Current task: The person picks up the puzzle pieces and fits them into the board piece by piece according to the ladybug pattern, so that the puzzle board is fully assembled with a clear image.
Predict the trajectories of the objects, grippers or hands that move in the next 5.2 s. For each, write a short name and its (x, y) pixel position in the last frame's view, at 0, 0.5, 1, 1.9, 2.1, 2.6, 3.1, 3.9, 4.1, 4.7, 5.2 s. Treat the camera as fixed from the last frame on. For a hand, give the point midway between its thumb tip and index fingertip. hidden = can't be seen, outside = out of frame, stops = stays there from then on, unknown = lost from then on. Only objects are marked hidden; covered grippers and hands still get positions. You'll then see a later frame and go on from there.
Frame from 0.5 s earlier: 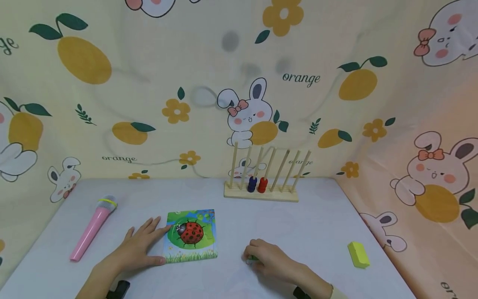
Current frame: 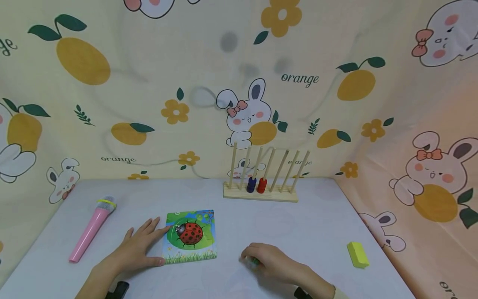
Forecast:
green jigsaw puzzle piece: (253, 261) (242, 258) (207, 243) (182, 246) (181, 246) (181, 246) (181, 247) (181, 245) (181, 245) (181, 246) hidden
right hand: (254, 262) (242, 259) (209, 244) (185, 249) (184, 250) (185, 251) (189, 248) (190, 249) (189, 249) (189, 249) (184, 267)

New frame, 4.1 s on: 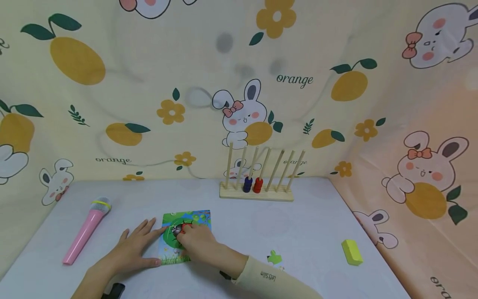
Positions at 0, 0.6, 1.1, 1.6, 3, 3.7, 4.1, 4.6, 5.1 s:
right hand: (186, 250) (186, 249) (180, 268) (178, 274) (186, 275) (201, 277) (216, 270) (277, 266) (278, 266)

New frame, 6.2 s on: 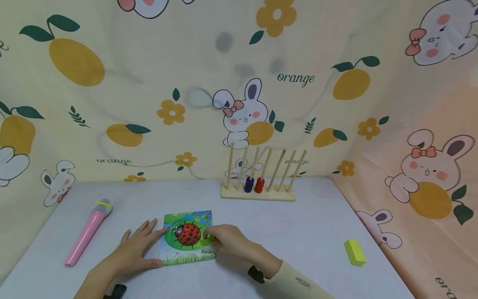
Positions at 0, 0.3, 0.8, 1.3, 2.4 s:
right hand: (213, 242) (207, 243) (204, 244) (205, 246) (205, 252)

